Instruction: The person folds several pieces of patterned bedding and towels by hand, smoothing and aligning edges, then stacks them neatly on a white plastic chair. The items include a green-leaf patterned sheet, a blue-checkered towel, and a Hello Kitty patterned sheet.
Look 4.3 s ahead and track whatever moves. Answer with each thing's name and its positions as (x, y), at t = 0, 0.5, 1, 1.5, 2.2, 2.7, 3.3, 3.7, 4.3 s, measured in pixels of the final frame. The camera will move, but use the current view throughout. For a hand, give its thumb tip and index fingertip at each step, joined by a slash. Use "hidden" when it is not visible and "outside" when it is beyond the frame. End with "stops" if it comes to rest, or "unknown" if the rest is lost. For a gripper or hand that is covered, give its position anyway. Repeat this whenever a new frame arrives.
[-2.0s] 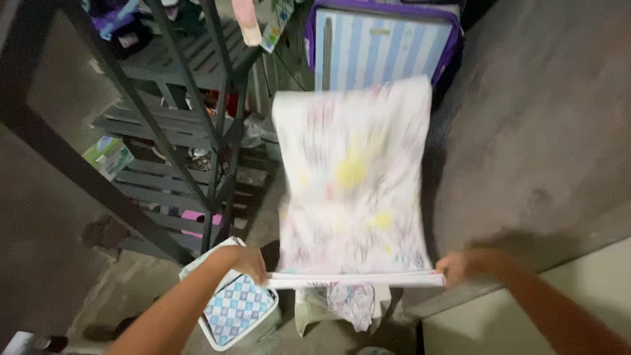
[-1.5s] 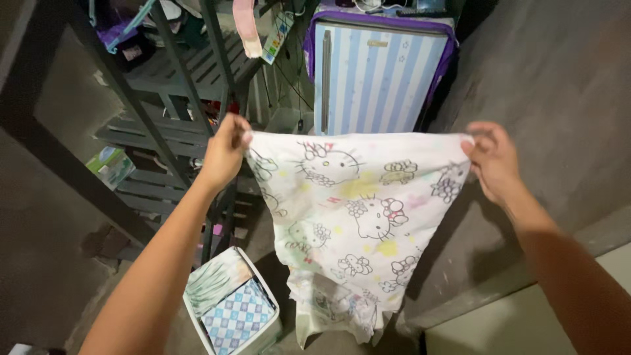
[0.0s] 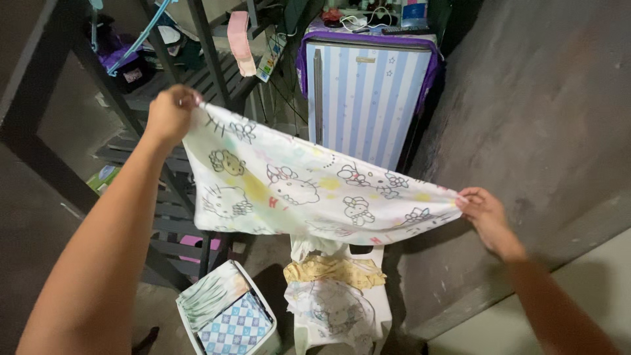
white Hello Kitty patterned sheet: (306, 192) (348, 215) (359, 214) (359, 207) (367, 154) (366, 248) (355, 214) (336, 189) (366, 200)
left hand: (191, 103)/(199, 100) (219, 151)/(228, 151) (354, 157)/(360, 163) (304, 208)/(307, 189) (290, 127)/(287, 121) (332, 182)/(324, 145) (380, 132)/(376, 128) (305, 81)/(311, 79) (260, 147)/(260, 149)
right hand: (458, 201)/(456, 197) (474, 164)/(465, 157) (357, 166)/(360, 156) (408, 150)/(407, 143) (445, 141)/(449, 135) (405, 174)/(401, 169) (382, 165)/(377, 154) (374, 234)/(375, 228) (465, 154)/(459, 155)

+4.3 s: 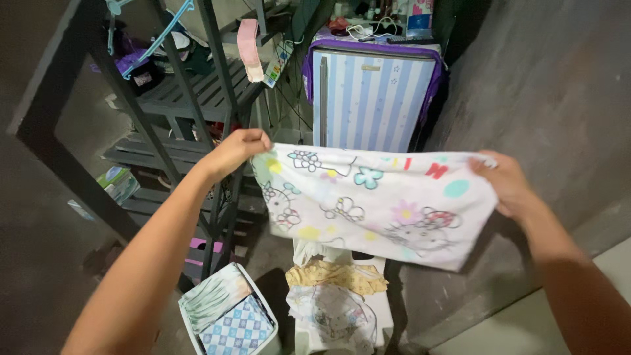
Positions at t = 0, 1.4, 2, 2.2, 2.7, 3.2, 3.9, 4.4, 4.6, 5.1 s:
white Hello Kitty patterned sheet: (373, 205) (360, 200) (372, 232) (366, 213) (364, 271) (358, 230) (339, 291) (341, 305) (341, 310) (336, 306)
left hand: (269, 151)/(269, 152) (362, 165)/(365, 168) (323, 200)/(314, 190) (333, 191)/(334, 178) (320, 231)/(319, 224) (322, 219)/(322, 208) (316, 331)/(327, 319) (325, 297)/(322, 278) (329, 277)/(328, 262) (319, 272)/(329, 259)
right hand: (471, 161)/(465, 162) (370, 188)/(379, 173) (409, 177)/(409, 176) (410, 180)/(410, 175) (389, 230)/(394, 225) (387, 220)/(380, 206) (369, 328)/(366, 322) (376, 352)/(367, 336) outside/(367, 341) (377, 350)/(364, 333)

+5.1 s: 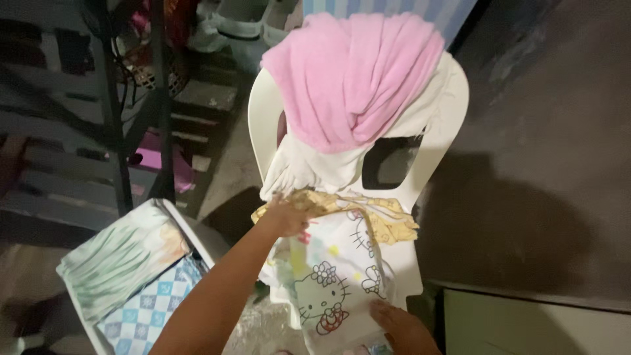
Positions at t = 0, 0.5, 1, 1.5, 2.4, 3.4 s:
white Hello Kitty patterned sheet: (332, 276) (332, 267) (328, 258) (340, 249) (331, 237) (334, 236)
left hand: (306, 227)/(323, 207) (301, 233)/(317, 210) (303, 308)/(322, 287) (325, 278)/(320, 252) (284, 217)/(300, 216) (334, 235)/(318, 214)
right hand: (390, 336)/(372, 310) (381, 317)/(369, 296) (368, 272)/(366, 264) (378, 250)/(378, 243) (363, 211)/(366, 212) (336, 234)/(339, 209)

